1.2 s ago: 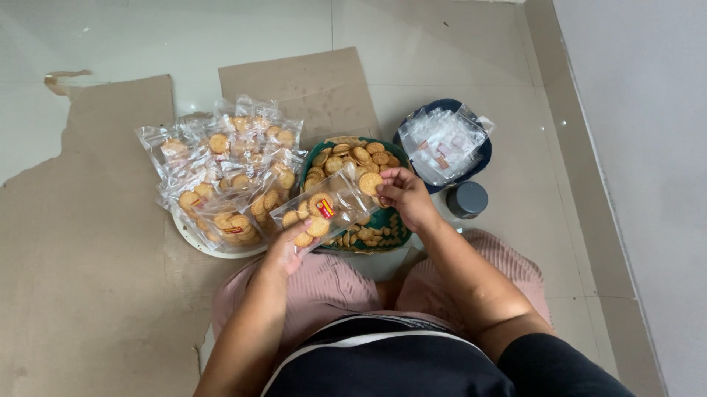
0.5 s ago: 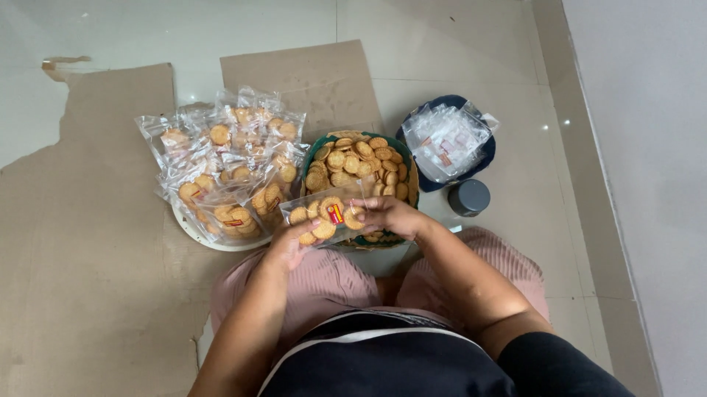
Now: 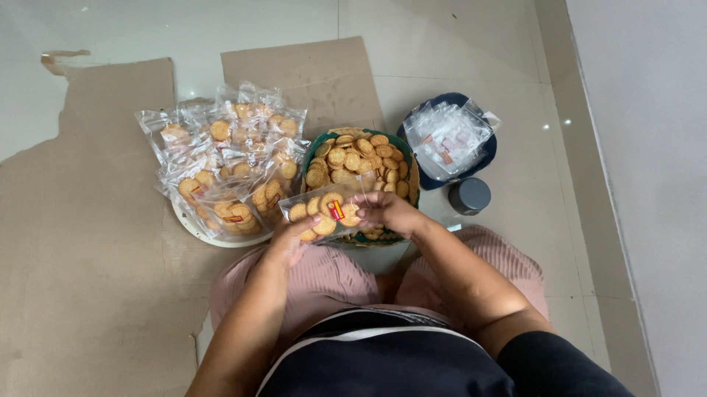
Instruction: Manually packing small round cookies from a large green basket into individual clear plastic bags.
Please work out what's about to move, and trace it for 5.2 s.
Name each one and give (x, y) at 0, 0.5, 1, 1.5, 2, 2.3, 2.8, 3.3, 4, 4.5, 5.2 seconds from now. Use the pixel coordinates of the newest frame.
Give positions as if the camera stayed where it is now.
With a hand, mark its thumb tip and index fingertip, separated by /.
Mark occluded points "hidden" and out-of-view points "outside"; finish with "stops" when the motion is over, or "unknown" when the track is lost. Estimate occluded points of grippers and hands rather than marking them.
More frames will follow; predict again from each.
clear plastic cookie bag with red label: (329, 212) (353, 223) (345, 228) (351, 233) (346, 229) (346, 234) (322, 210) (327, 212) (318, 207) (297, 199) (329, 216)
left hand: (318, 220)/(309, 211) (323, 224)/(337, 223) (349, 247)/(346, 234) (349, 251)/(344, 242) (352, 243)/(348, 232) (349, 244)/(347, 230) (324, 220)/(317, 206) (329, 226)/(326, 212) (320, 218)/(316, 206) (300, 210)/(296, 201) (330, 230)/(327, 213)
right hand: (357, 213)/(353, 201) (375, 207)/(371, 201) (368, 221)/(369, 209) (367, 233)/(374, 221) (360, 221)/(357, 213) (361, 216)/(349, 212) (365, 210)/(363, 202) (365, 232)/(368, 222) (354, 222)/(351, 219) (352, 216)/(351, 205) (383, 174)/(384, 169)

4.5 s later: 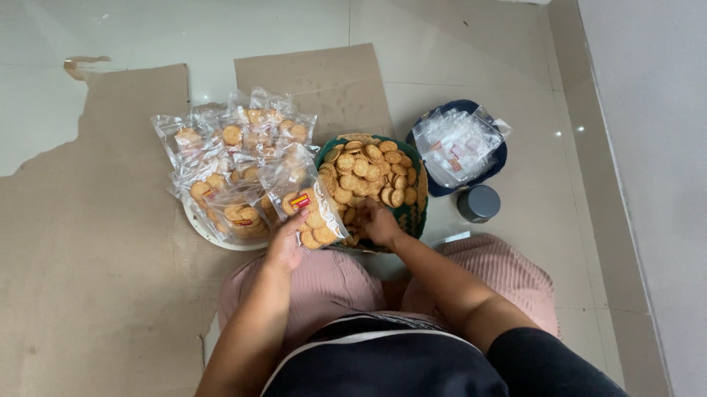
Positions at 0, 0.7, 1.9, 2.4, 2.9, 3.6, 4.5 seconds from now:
clear plastic cookie bag with red label: (303, 204) (334, 221) (349, 236) (354, 238) (353, 238) (352, 240) (352, 231)
small round cookie: hidden (384, 181) (365, 203) (371, 219) (367, 222) (357, 225) (342, 215)
left hand: (306, 215)/(302, 206) (335, 235)/(332, 219) (352, 251)/(347, 239) (354, 255)/(350, 245) (355, 255)/(352, 246) (354, 257)/(353, 240) (355, 231)/(354, 222)
right hand: (357, 222)/(356, 212) (389, 181)/(390, 177) (371, 201)/(372, 195) (379, 215)/(381, 203) (375, 221)/(371, 214) (370, 227)/(360, 216) (352, 203)/(344, 200)

